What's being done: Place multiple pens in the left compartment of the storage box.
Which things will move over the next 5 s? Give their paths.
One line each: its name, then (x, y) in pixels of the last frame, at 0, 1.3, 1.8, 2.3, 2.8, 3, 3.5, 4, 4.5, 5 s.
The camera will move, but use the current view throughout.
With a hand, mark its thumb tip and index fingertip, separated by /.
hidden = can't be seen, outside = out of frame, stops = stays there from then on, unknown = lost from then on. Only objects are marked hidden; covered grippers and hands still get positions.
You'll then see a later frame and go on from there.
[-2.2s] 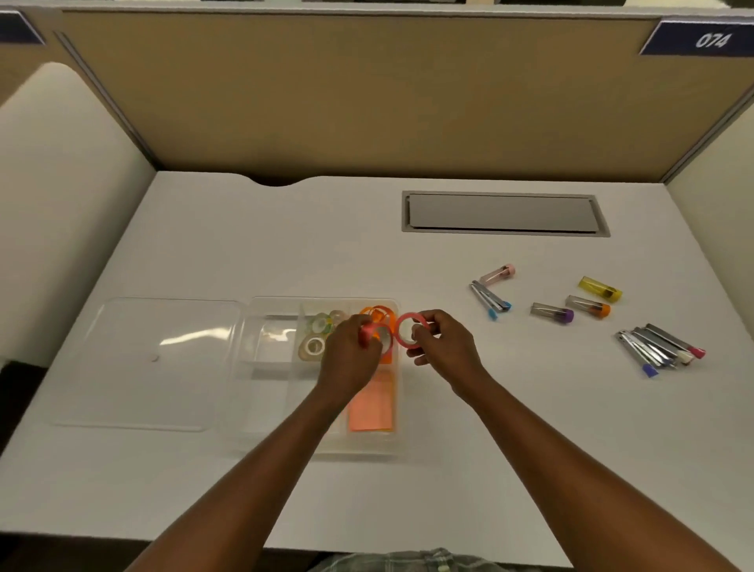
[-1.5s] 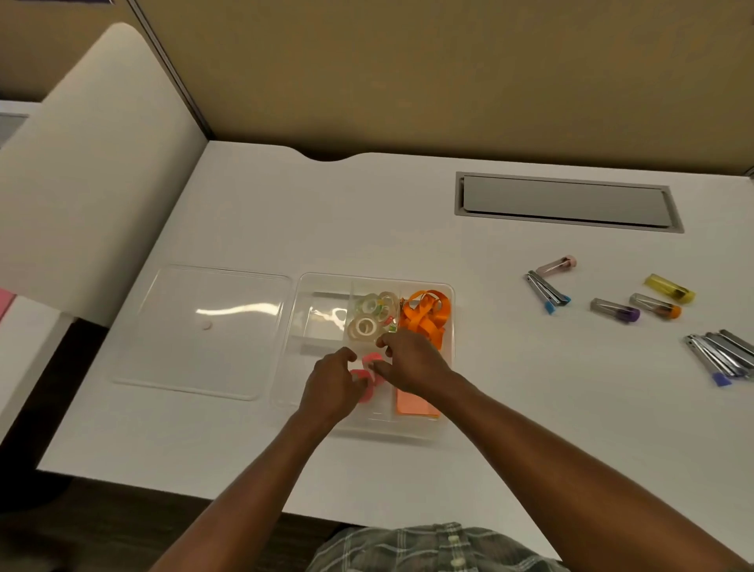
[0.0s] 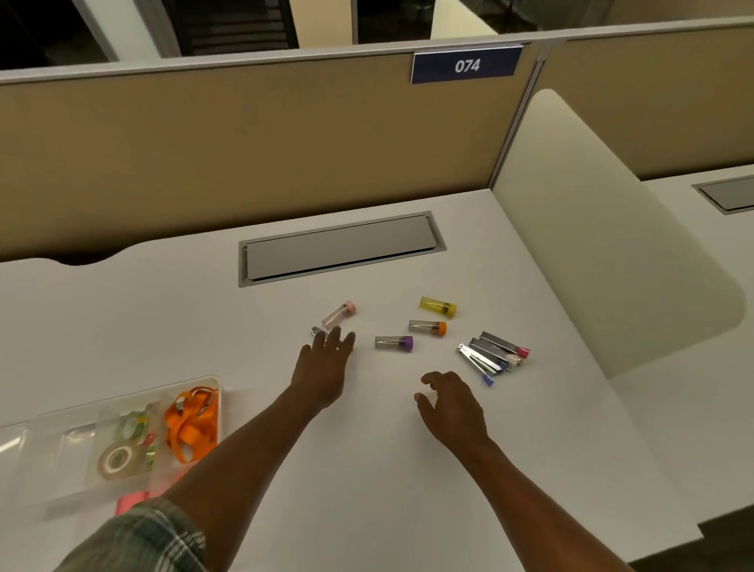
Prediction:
light-blue-capped silver pens: (316, 333) (285, 410) (122, 446) (39, 455) (53, 459) (64, 451) stops
indigo-capped silver pen: (475, 366) (338, 378) (188, 427) (82, 448) (65, 459) (78, 456) stops
left hand: (332, 364)/(348, 330) (272, 402)/(293, 399) (104, 447)/(130, 438) (33, 449)/(40, 446) outside/(61, 426) outside/(55, 427) (36, 377)/(92, 387) (246, 334)/(274, 353) (392, 340)/(396, 362) (421, 405)/(403, 398)
right hand: (419, 393)/(423, 379) (330, 374)/(345, 359) (164, 400)/(154, 409) (55, 437)/(63, 412) (10, 414)/(25, 435) (23, 400)/(59, 415) (83, 370)/(91, 389) (286, 342)/(279, 355) (430, 358)/(437, 357) (498, 362)/(501, 340)

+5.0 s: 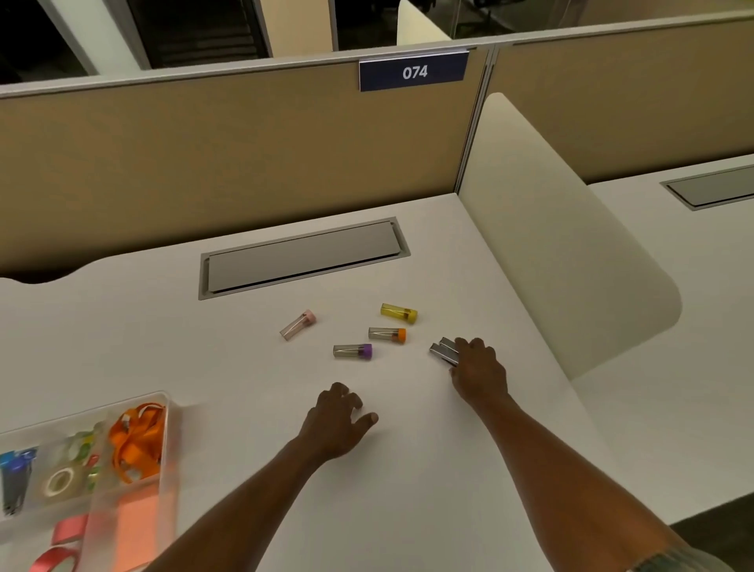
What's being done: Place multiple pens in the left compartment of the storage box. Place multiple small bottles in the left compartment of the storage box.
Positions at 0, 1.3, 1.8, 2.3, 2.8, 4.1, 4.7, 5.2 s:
bunch of silver pens with pink and white caps: (447, 350) (235, 407) (78, 447) (28, 475) stops
small pink-capped bottle: (298, 324) (298, 324) (298, 324) (298, 324) (298, 324) (298, 324) (297, 336) (236, 388)
small purple-capped bottle: (352, 351) (352, 351) (352, 351) (352, 351) (352, 351) (352, 351) (348, 369) (273, 400)
left hand: (374, 415)/(360, 408) (206, 422)/(205, 426) outside outside outside (305, 363)/(295, 343) (294, 363)/(293, 345) (231, 401)/(228, 368)
right hand: (456, 367)/(460, 344) (209, 384)/(210, 402) (36, 452)/(39, 452) (7, 456)/(18, 459) (15, 447)/(26, 447) (332, 363)/(349, 346) (335, 375)/(342, 369) (263, 404)/(263, 384)

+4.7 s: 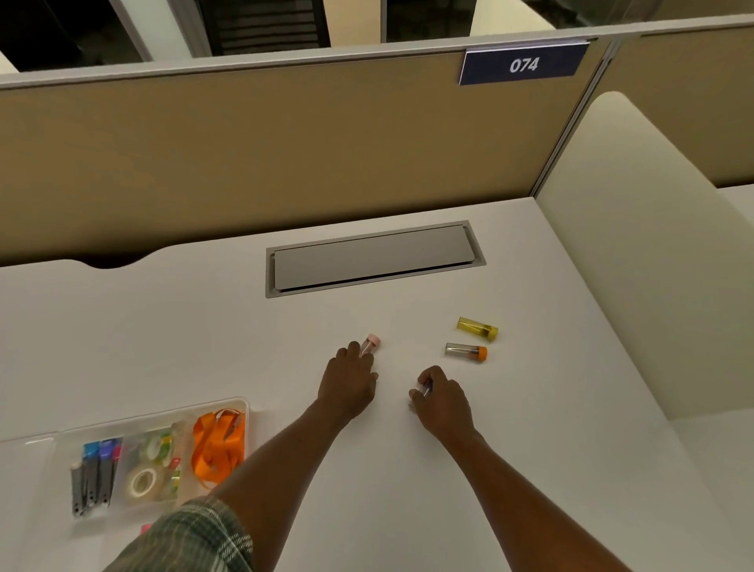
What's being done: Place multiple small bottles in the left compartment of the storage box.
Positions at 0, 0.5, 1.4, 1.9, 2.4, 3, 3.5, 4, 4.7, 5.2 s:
small pink-capped bottle: (369, 346) (315, 400) outside outside stops
small purple-capped bottle: (424, 386) (352, 419) (62, 555) (71, 557) (78, 558) stops
small orange-capped bottle: (467, 351) (467, 351) (467, 351) (467, 351) (467, 351) (467, 351) (443, 353) (376, 429) (52, 545) outside
small yellow bottle: (477, 329) (477, 329) (477, 329) (477, 329) (477, 329) (477, 329) (455, 351) (355, 401) (75, 543) outside
left hand: (370, 375)/(366, 356) (315, 417)/(310, 380) (10, 519)/(68, 518) (49, 491)/(84, 505) (246, 415)/(250, 435) (414, 405)/(396, 407) (426, 401)/(409, 379) (354, 425)/(355, 402) (65, 549)/(59, 543) outside/(20, 567)
right hand: (413, 393)/(420, 386) (349, 423)/(347, 401) (28, 550)/(43, 544) (77, 515)/(91, 514) (249, 418)/(247, 428) (456, 362)/(457, 334) (438, 360)/(445, 350) (356, 402)/(351, 416) (122, 515)/(139, 486) outside/(69, 534)

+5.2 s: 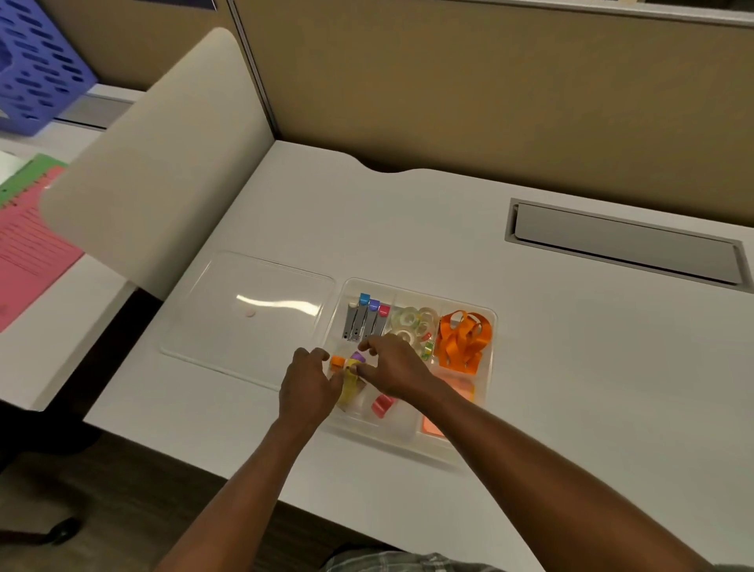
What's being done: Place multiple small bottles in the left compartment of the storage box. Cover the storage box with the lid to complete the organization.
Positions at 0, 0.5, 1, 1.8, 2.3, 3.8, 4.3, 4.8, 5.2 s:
small orange-capped bottle: (336, 366) hidden hidden (418, 367) (418, 367) (418, 367) (418, 367) hidden hidden
small yellow bottle: (350, 381) (395, 379) (438, 378) stops
clear compartment storage box: (406, 368) (406, 368) (489, 369) (503, 368) stops
clear plastic lid: (250, 317) (250, 317) (250, 317) (245, 317) (326, 279) (500, 361) (505, 351) (508, 360) (510, 359)
left hand: (345, 365)/(325, 353) (362, 335)/(325, 326) (446, 335)/(406, 321) (311, 353)/(305, 347) (369, 302)/(370, 290) (424, 342)/(426, 320) (423, 339)/(422, 335) (490, 320)/(470, 278) (486, 327)/(470, 282)
right hand: (352, 362)/(361, 347) (484, 363)/(501, 350) (579, 390)/(574, 371) (594, 395)/(594, 378) (592, 397)/(591, 380) (601, 410)/(605, 390) (600, 396)/(595, 381) (558, 342)/(592, 318) (551, 344)/(586, 318)

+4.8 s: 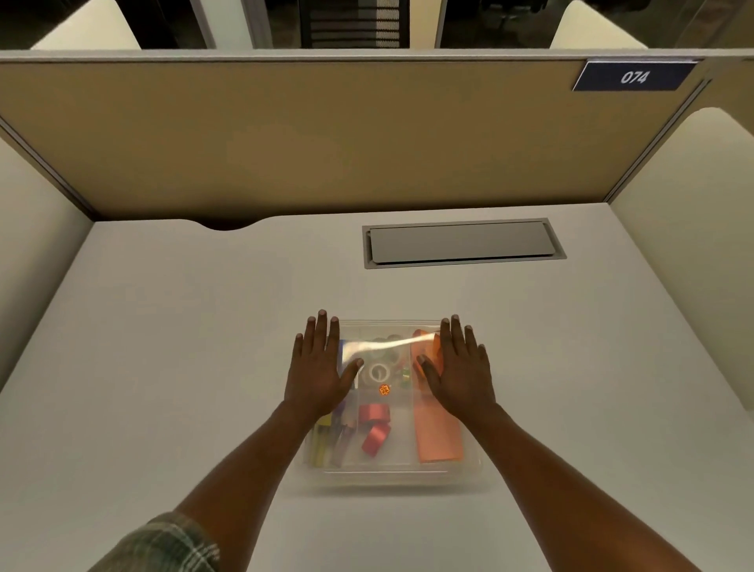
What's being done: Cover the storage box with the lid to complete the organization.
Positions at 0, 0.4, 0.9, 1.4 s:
left hand: (357, 360)/(330, 322) (358, 366)/(332, 325) (368, 428)/(333, 378) (364, 430)/(326, 376)
right hand: (424, 359)/(447, 326) (419, 362)/(444, 326) (420, 420)/(449, 374) (408, 418)/(437, 372)

